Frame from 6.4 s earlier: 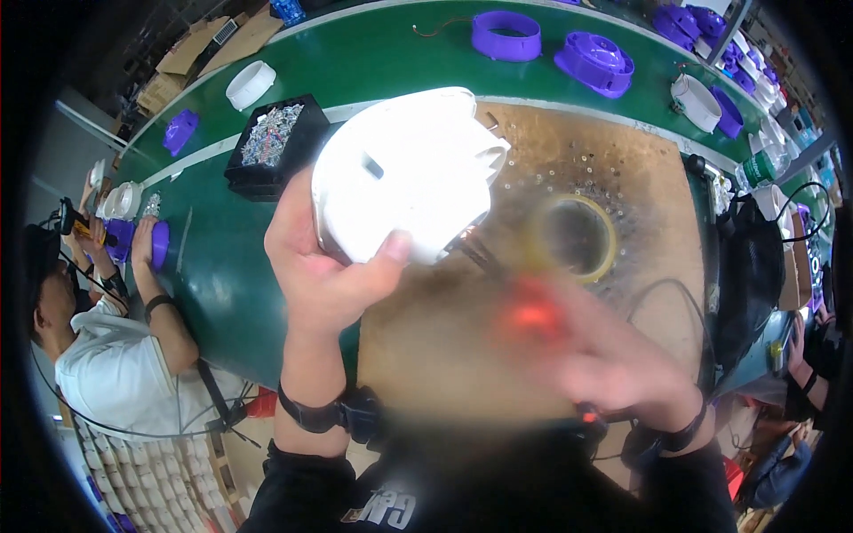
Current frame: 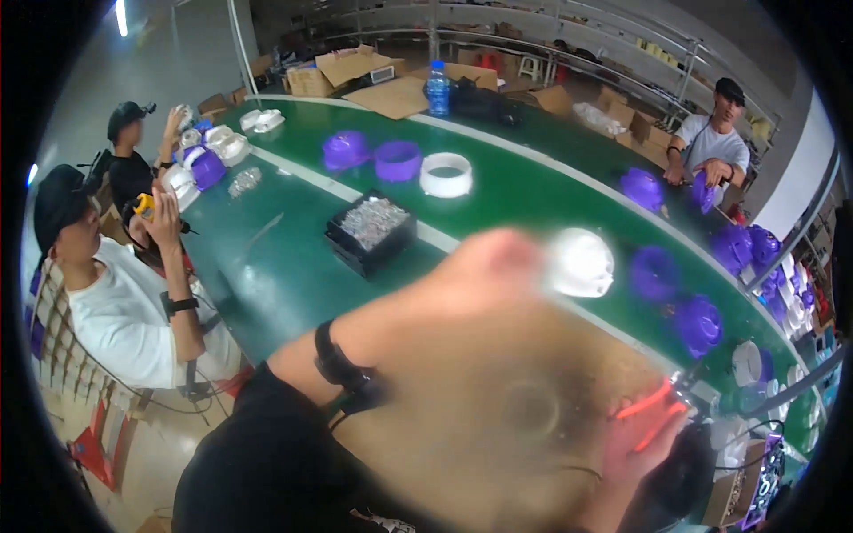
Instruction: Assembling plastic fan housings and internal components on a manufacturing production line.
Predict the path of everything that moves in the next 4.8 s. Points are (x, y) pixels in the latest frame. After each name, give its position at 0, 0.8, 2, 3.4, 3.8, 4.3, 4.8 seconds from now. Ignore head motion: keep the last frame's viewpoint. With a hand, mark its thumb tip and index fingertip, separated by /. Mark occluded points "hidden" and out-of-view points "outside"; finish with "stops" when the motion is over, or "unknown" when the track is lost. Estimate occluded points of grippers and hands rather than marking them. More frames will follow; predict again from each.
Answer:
orange-handled pliers: (669, 392) (671, 406) (648, 326) (522, 354) (518, 356) (510, 360) (514, 374)
purple fan housing: (345, 151) (364, 158) (553, 314) (506, 234) (508, 235) (506, 236) (508, 249)
copper-wound motor stator: hidden hidden (554, 302) (525, 279) (514, 290) (506, 299) hidden
left hand: (529, 278)/(534, 261) (336, 166)/(333, 152) (480, 384)/(469, 282) (476, 266)/(482, 187) (461, 274)/(470, 182) (453, 280)/(465, 182) (470, 299)/(485, 205)
right hand: (687, 414)/(659, 383) (683, 423)/(662, 390) (632, 343)/(610, 308) (560, 416)/(473, 375) (554, 427)/(476, 380) (555, 425)/(472, 378) (537, 430)/(471, 407)

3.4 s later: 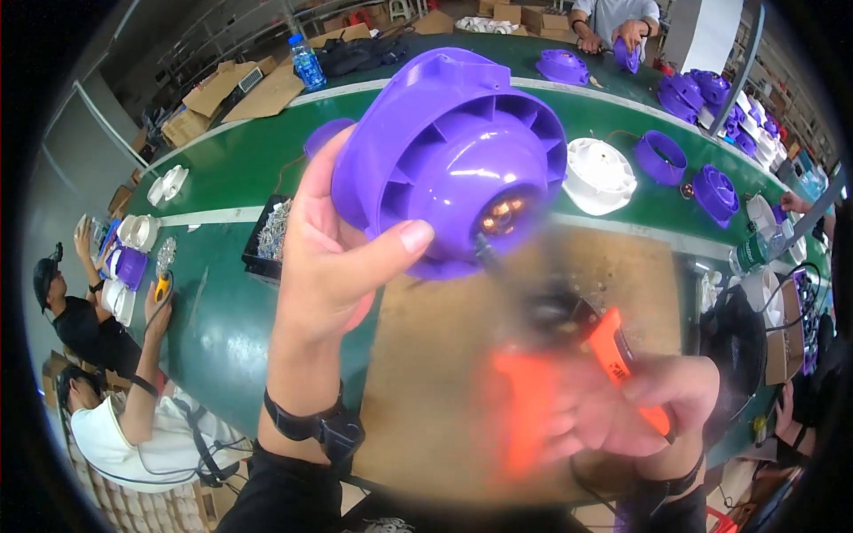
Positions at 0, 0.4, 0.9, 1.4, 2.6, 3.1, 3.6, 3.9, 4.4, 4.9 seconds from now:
orange-handled pliers: (549, 324) (542, 324) (532, 332) (543, 342) (540, 339) (520, 352) (516, 344) (509, 338) (483, 349) (461, 343)
purple fan housing: (450, 163) (454, 163) (451, 166) (468, 187) (488, 205) (473, 217) (466, 228) (457, 231) (439, 220) (390, 228)
copper-wound motor stator: (503, 215) (497, 240) (492, 256) hidden (510, 266) (496, 274) (482, 270) (473, 267) (465, 258) (438, 263)
left hand: (426, 229)/(385, 119) (410, 252)/(365, 121) (404, 265)/(358, 124) (440, 279)/(400, 139) (448, 234)/(417, 136) (435, 215)/(406, 147) (431, 199)/(412, 155) (426, 189)/(412, 155) (425, 188)/(408, 151) (391, 187)/(386, 154)
right hand: (648, 404)/(492, 368) (636, 407)/(499, 373) (633, 401)/(493, 370) (607, 409)/(507, 400) (610, 387)/(491, 385) (601, 388)/(494, 388) (609, 401)/(521, 406) (578, 378)/(495, 384) (556, 391)/(442, 397) (517, 406)/(410, 361)

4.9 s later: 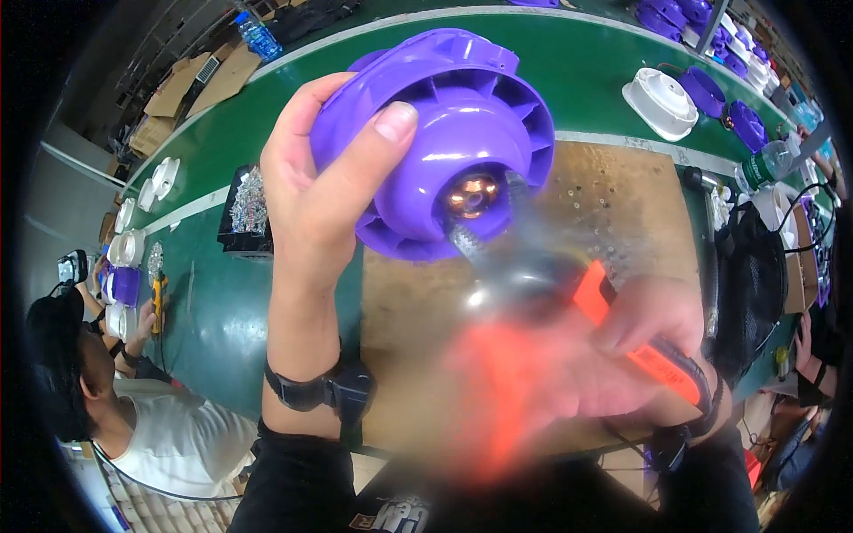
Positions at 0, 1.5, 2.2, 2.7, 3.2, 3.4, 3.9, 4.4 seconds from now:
orange-handled pliers: (520, 286) (388, 296) (366, 292) (337, 292) (316, 300) (314, 301) (349, 294) (349, 310)
purple fan housing: (435, 144) (312, 161) (296, 164) (284, 166) (278, 170) (274, 168) (263, 167) (266, 179)
copper-wound motor stator: (472, 195) (384, 215) (367, 215) (353, 217) (343, 219) (340, 219) (335, 216) (334, 237)
left hand: (405, 109)/(384, 80) (291, 140)/(285, 100) (282, 147)/(271, 109) (269, 150)/(260, 111) (270, 165)/(251, 121) (265, 163)/(247, 119) (253, 165)/(237, 121) (272, 185)/(248, 140)
right hand: (603, 354)/(456, 317) (453, 348)/(364, 341) (423, 348)/(330, 354) (406, 362)/(321, 344) (378, 371)/(313, 364) (374, 368)/(319, 358) (390, 401)/(370, 388) (337, 359)/(364, 374)

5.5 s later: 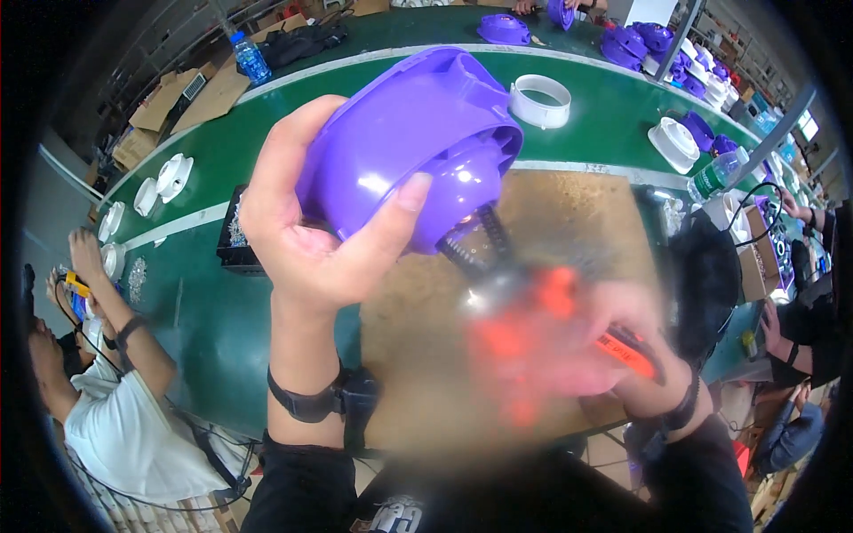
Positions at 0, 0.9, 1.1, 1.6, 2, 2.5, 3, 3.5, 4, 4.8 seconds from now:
orange-handled pliers: (507, 293) (482, 287) (516, 300) (572, 158) (536, 144) (555, 142) (506, 140) (510, 137) (477, 268) (474, 278)
purple fan housing: (411, 149) (343, 156) (283, 138) (333, 129) (339, 129) (360, 121) (359, 135) stops
copper-wound motor stator: (467, 224) (426, 229) (468, 184) (528, 124) (431, 148) stops
purple plastic ring: (479, 99) (479, 99) (479, 99) (479, 99) (479, 99) (479, 99) (503, 105) (511, 102) (576, 108) (576, 108)
left hand: (423, 182)/(357, 104) (393, 171)/(330, 113) (278, 131)/(244, 114) (298, 120)/(313, 114) (318, 120)/(326, 113) (347, 118)/(321, 123) (385, 245)/(388, 235) (382, 261)/(383, 253) (377, 254)/(377, 245) (380, 255)/(379, 244)
right hand: (519, 351)/(500, 319) (493, 337)/(478, 352) (534, 360)/(517, 347) (568, 186)/(577, 189) (531, 157)/(556, 142) (556, 147)/(554, 169) (512, 168)/(537, 166) (506, 155)/(529, 153) (525, 262)/(501, 236) (526, 277)/(501, 251)

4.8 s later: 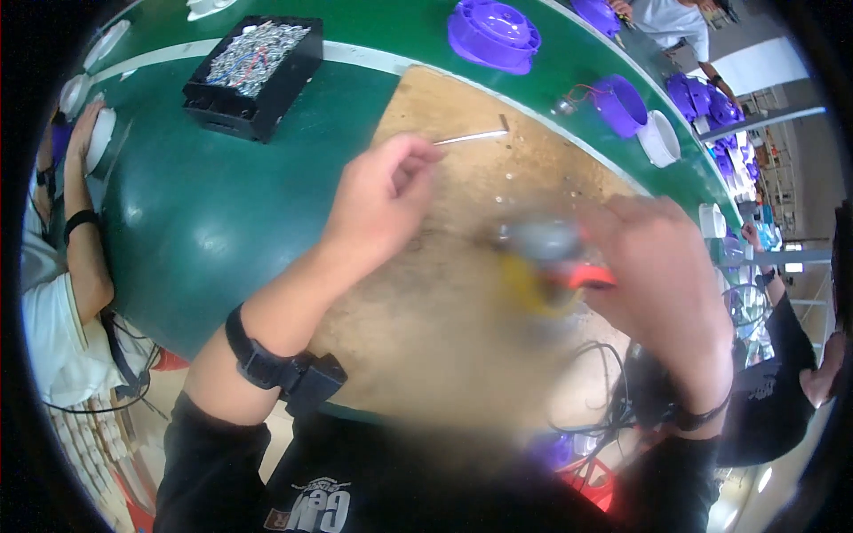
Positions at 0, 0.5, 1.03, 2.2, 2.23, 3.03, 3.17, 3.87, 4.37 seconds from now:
orange-handled pliers: (553, 253) (593, 304) (526, 308) (675, 243) (674, 241) (663, 230) (658, 226) (654, 223) (660, 228)
white fan housing: (209, 5) (209, 5) (209, 5) (209, 5) (209, 5) (209, 5) (209, 5) (209, 5) outside
left hand: (433, 172)/(436, 159) (439, 183)/(443, 172) (448, 189)/(448, 180) (450, 182)/(451, 171) (448, 182)/(450, 171) (448, 192)/(456, 176) (445, 192)/(451, 180) outside outside
right hand: (606, 277)/(601, 243) (598, 345)/(621, 297) (563, 321)/(559, 309) (701, 260)/(667, 231) (698, 257)/(668, 231) (672, 248)/(652, 222) (668, 247)/(646, 222) (673, 245)/(642, 215) (675, 250)/(643, 219)

